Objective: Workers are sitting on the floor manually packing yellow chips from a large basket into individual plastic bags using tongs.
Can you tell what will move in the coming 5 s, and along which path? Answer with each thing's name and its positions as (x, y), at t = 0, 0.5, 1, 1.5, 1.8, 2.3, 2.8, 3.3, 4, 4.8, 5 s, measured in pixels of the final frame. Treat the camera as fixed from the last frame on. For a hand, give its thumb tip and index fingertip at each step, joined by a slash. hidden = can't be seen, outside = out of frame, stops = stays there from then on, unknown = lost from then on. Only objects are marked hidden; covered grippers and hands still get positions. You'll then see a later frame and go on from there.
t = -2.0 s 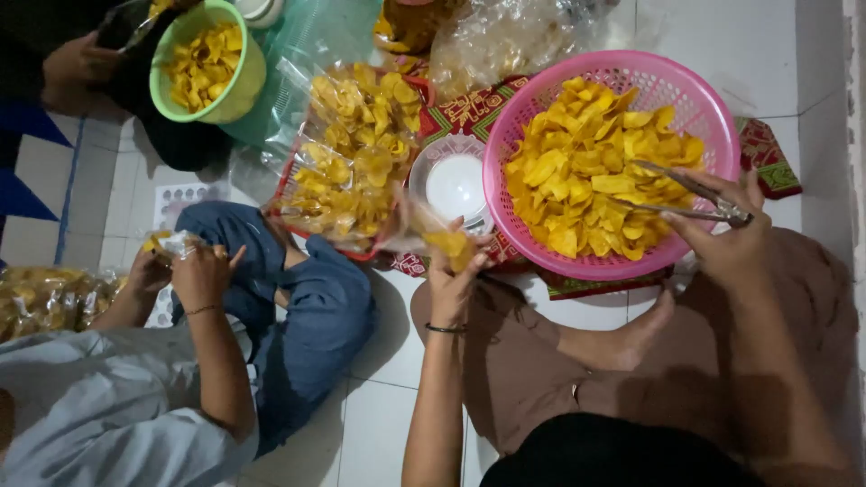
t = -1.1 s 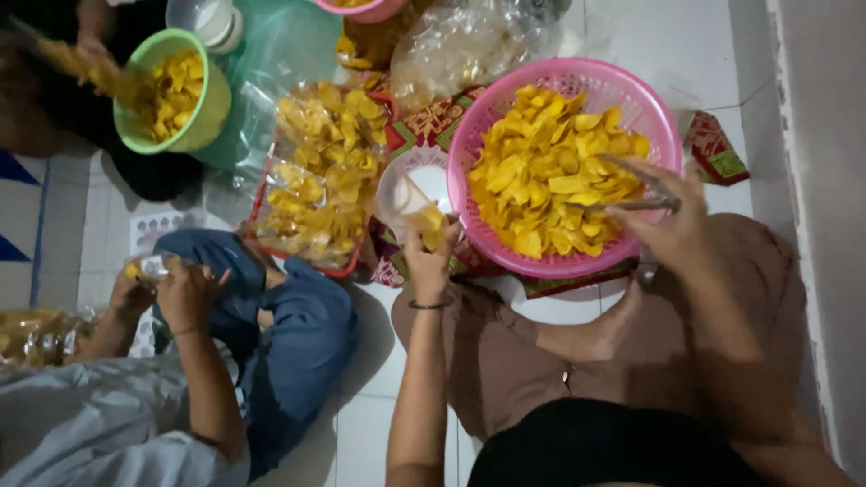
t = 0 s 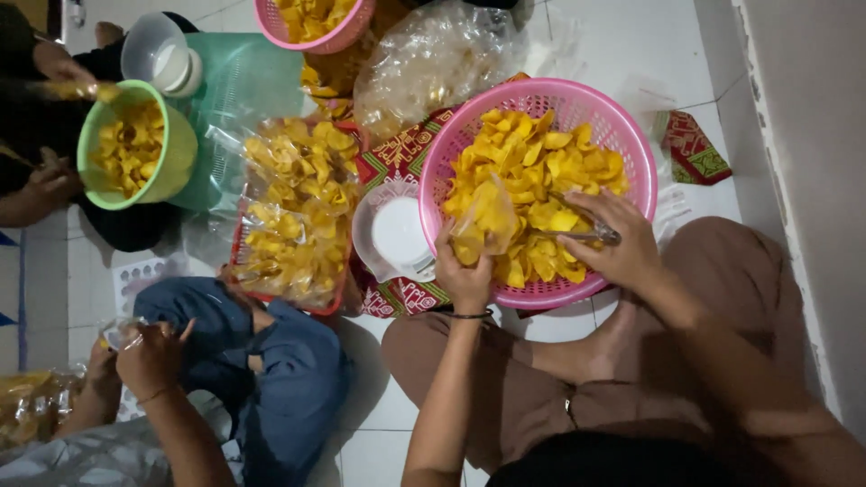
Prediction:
metal tongs: (579, 225) (597, 218) (572, 227) (600, 221) (592, 226) (612, 212) (629, 198) (671, 176) (674, 171) (582, 202) (610, 193)
small clear bag of chips: (484, 221) (491, 214) (461, 217) (479, 212) (497, 216) (469, 213) (456, 200) (477, 215) (494, 226) (466, 230) (465, 236)
left hand: (494, 234)/(452, 218) (493, 241)/(461, 225) (479, 233)/(447, 223) (488, 240)/(449, 225) (487, 253)/(460, 222) (481, 246)/(445, 227) (466, 245)/(428, 221) (470, 250)/(432, 228) (478, 256)/(442, 230) (463, 267)/(421, 240) (463, 266)/(423, 242)
right hand: (561, 239)/(568, 198) (569, 227)/(577, 205) (558, 252)/(564, 192) (581, 241)/(577, 207) (575, 252)/(576, 201) (595, 226)/(597, 196) (619, 209)/(627, 182) (675, 185)/(670, 160) (673, 180)/(674, 151) (566, 219)/(569, 193) (585, 201)/(592, 189)

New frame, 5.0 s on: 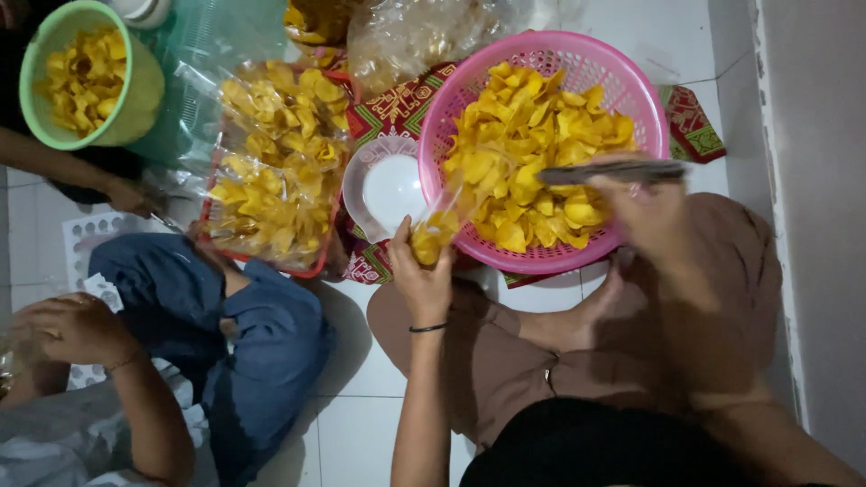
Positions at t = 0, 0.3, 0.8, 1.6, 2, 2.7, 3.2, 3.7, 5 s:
metal tongs: (612, 173) (703, 171) (682, 177) (603, 160) (591, 177) (612, 183) (643, 177) (635, 203) (695, 123)
small clear bag of chips: (453, 212) (464, 215) (471, 206) (403, 193) (407, 202) (418, 199) (260, 157) (267, 208) (317, 185)
left hand: (449, 244)/(408, 217) (448, 249)/(413, 215) (464, 239)/(430, 215) (409, 195)/(380, 159) (419, 244)/(394, 201) (417, 209)/(417, 201) (268, 162)/(271, 158) (265, 226)/(243, 199) (539, 251)/(540, 224)
right hand: (585, 180)/(593, 167) (674, 181)/(696, 149) (651, 199)/(678, 154) (582, 173)/(606, 137) (573, 195)/(596, 152) (590, 201)/(620, 157) (625, 194)/(657, 154) (602, 233)/(649, 168) (678, 135)/(681, 142)

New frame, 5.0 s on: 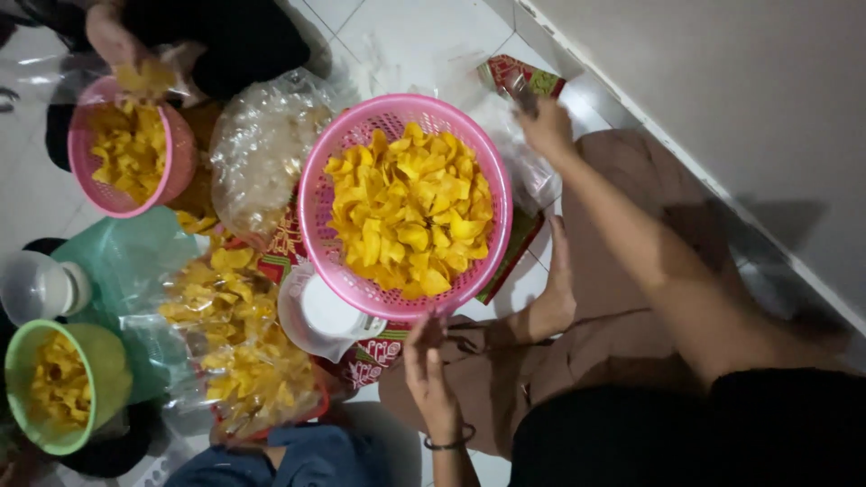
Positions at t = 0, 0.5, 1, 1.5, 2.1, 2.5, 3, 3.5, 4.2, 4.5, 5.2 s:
metal tongs: (521, 95) (490, 135) (494, 110) (566, 70) (555, 107) (562, 119) (636, 93) (570, 72) (701, 117) (538, 103) (538, 129)
empty clear plastic bag: hidden hidden (495, 146) (525, 138) (505, 205) (519, 195) (566, 232) (550, 256) (496, 143) (472, 163) (464, 276)
left hand: (435, 348)/(428, 314) (452, 335)/(446, 311) (437, 343)/(433, 321) (433, 321)/(425, 290) (510, 237)/(503, 220) (547, 272)/(520, 223) (557, 287)/(558, 290) (523, 316)/(523, 305) (483, 170)/(481, 144) (468, 179)/(417, 135) (454, 281)/(454, 283)
right hand: (516, 114)/(524, 115) (511, 126)/(511, 136) (501, 136)/(500, 119) (526, 112)/(525, 103) (497, 155)/(497, 147) (506, 168)/(505, 158) (566, 125)/(576, 122) (560, 100)/(556, 95) (635, 135)/(650, 129) (527, 124)/(527, 118) (496, 157)/(493, 143)

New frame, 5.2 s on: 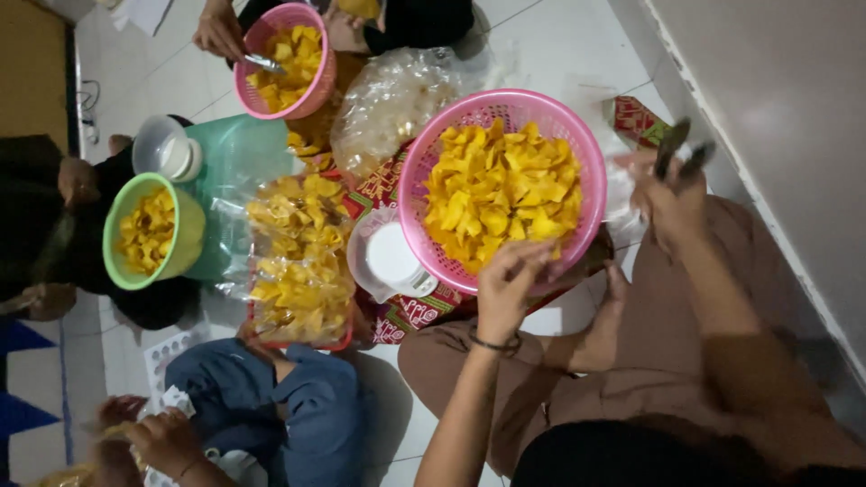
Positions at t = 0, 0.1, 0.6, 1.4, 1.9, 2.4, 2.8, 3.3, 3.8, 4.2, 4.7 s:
metal tongs: (681, 160) (615, 214) (543, 287) (555, 303) (544, 311) (548, 316) (561, 286) (650, 199) (611, 213) (525, 339) (549, 288)
empty clear plastic bag: (562, 257) (560, 263) (527, 317) (538, 328) (534, 330) (534, 330) (523, 316) (523, 266) (513, 240) (482, 291) (461, 267)
left hand: (550, 257)/(550, 259) (556, 279)/(551, 258) (538, 334)/(538, 331) (543, 352)/(534, 344) (531, 332)/(522, 334) (520, 334)/(510, 341) (523, 342)/(525, 333) (443, 295)/(448, 292) (401, 288)/(409, 267) (466, 285)/(490, 258) (447, 272)/(453, 246)
right hand: (628, 170)/(629, 158) (584, 239)/(589, 241) (529, 306)/(529, 307) (535, 312)/(543, 317) (543, 321)/(525, 315) (539, 335)/(542, 323) (540, 302)/(529, 299) (599, 222)/(592, 213) (562, 232)/(568, 230) (507, 317)/(498, 302) (559, 334)/(542, 266)

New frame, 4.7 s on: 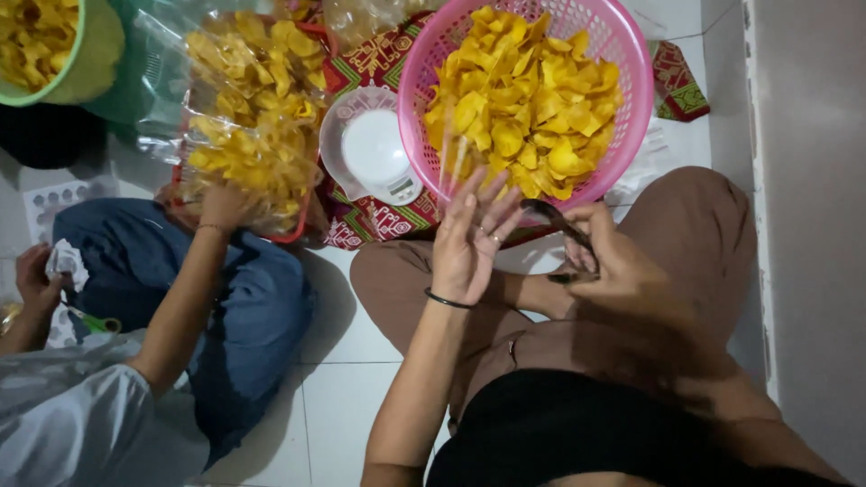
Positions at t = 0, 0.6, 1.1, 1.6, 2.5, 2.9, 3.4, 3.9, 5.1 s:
metal tongs: (568, 241) (542, 234) (573, 232) (563, 242) (554, 233) (535, 242) (527, 242) (534, 244) (600, 189)
empty clear plastic bag: (484, 196) (503, 211) (493, 200) (486, 207) (514, 231) (493, 233) (506, 234) (510, 232) (418, 232)
left hand: (470, 198)/(479, 169) (530, 249)/(508, 184) (494, 220)/(495, 186) (520, 254)/(494, 188) (532, 240)/(538, 211) (467, 203)/(466, 187) (521, 217)/(515, 200) (474, 201)/(467, 180) (385, 201)/(369, 185)
right hand: (565, 290)/(567, 216) (543, 262)/(547, 226) (561, 270)/(574, 212) (565, 279)/(571, 274) (554, 256)/(560, 228) (565, 267)/(552, 241) (552, 258)/(546, 230) (564, 255)/(560, 220) (616, 228)/(616, 186)

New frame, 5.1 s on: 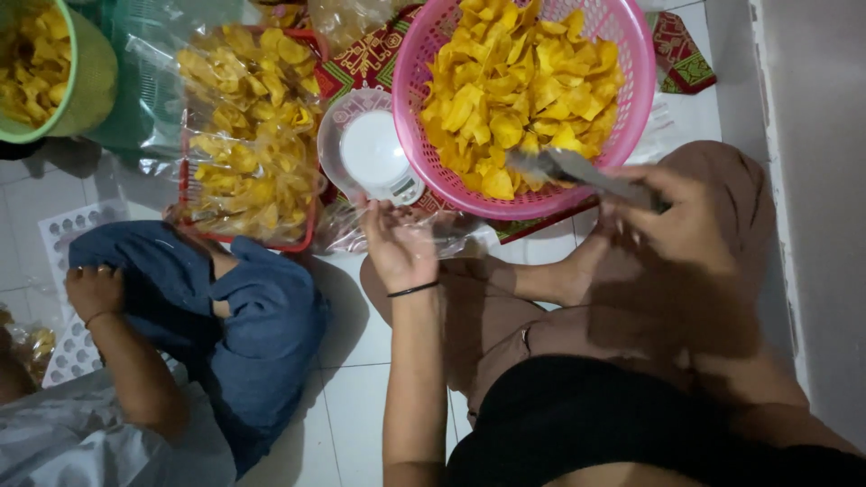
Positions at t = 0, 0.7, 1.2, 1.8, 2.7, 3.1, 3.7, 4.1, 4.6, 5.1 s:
metal tongs: (593, 176) (546, 110) (562, 154) (631, 132) (636, 115) (617, 118) (636, 125) (618, 134) (574, 154) (620, 129)
empty clear plastic bag: (413, 233) (401, 233) (411, 227) (409, 233) (416, 253) (405, 251) (387, 254) (378, 250) stops
left hand: (376, 204)/(360, 189) (365, 203)/(353, 195) (376, 193)/(365, 185) (374, 199)/(373, 197) (384, 219)/(373, 209) (373, 224)/(361, 215) (347, 227)/(335, 221) (340, 226)/(326, 219) (339, 227)/(325, 223) (336, 231)/(322, 227)
right hand: (612, 214)/(609, 172) (557, 119)/(566, 94) (562, 163)/(571, 117) (627, 140)/(631, 90) (612, 134)/(643, 92) (592, 133)/(612, 100) (604, 125)/(620, 105) (588, 153)/(604, 106) (563, 177)/(562, 137) (585, 156)/(608, 107)

